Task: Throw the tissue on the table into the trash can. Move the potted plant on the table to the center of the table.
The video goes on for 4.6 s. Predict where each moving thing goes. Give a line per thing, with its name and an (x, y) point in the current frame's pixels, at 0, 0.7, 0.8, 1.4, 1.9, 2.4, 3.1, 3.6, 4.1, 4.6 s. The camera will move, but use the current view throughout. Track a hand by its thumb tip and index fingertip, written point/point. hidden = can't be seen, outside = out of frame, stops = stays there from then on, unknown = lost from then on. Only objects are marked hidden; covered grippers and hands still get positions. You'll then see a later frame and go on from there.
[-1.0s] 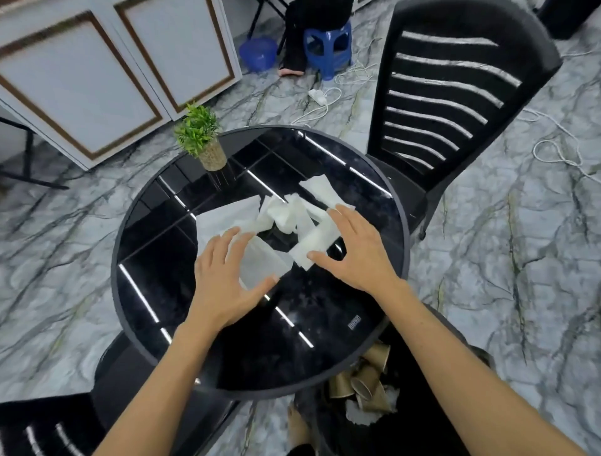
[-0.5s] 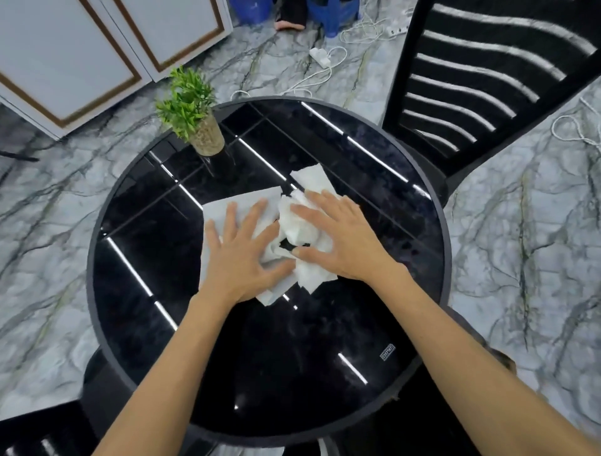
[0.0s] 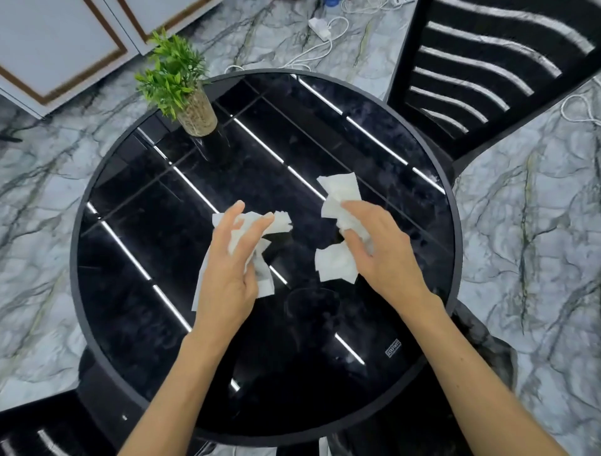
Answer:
white tissues: (242, 252) (261, 255) (264, 256) (314, 300) (381, 347) (364, 354) (367, 377) stops
white tissues: (342, 226) (330, 242) (333, 244) (408, 319) (526, 423) (471, 413) hidden hidden hidden hidden
left hand: (248, 257)/(268, 220) (303, 270)/(301, 248) (304, 272)/(299, 257) (384, 355)/(374, 333) outside/(486, 424) (454, 422)/(442, 388) (461, 436)/(443, 375) outside/(463, 401) (264, 267)/(233, 214) (214, 182)/(179, 151)
right hand: (349, 232)/(343, 205) (322, 270)/(320, 240) (330, 264)/(324, 245) (406, 328)/(398, 313) (524, 430)/(513, 409) (454, 408)/(450, 388) (465, 426)/(474, 377) (490, 424)/(500, 346) (315, 265)/(331, 199) (200, 146)/(224, 103)

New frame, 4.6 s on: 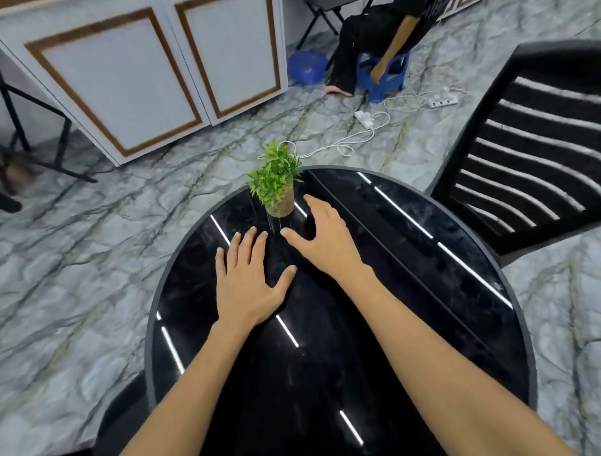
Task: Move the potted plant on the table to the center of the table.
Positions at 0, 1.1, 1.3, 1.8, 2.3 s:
small green potted plant: (276, 182) (337, 254) (341, 280) stops
left hand: (291, 263)/(262, 230) (305, 311)/(274, 270) (323, 349)/(288, 301) (326, 354)/(290, 307) (330, 357)/(293, 308)
right hand: (284, 230)/(307, 196) (322, 289)/(333, 270) (328, 317)/(339, 293) (327, 317)/(341, 294) (326, 325)/(348, 280)

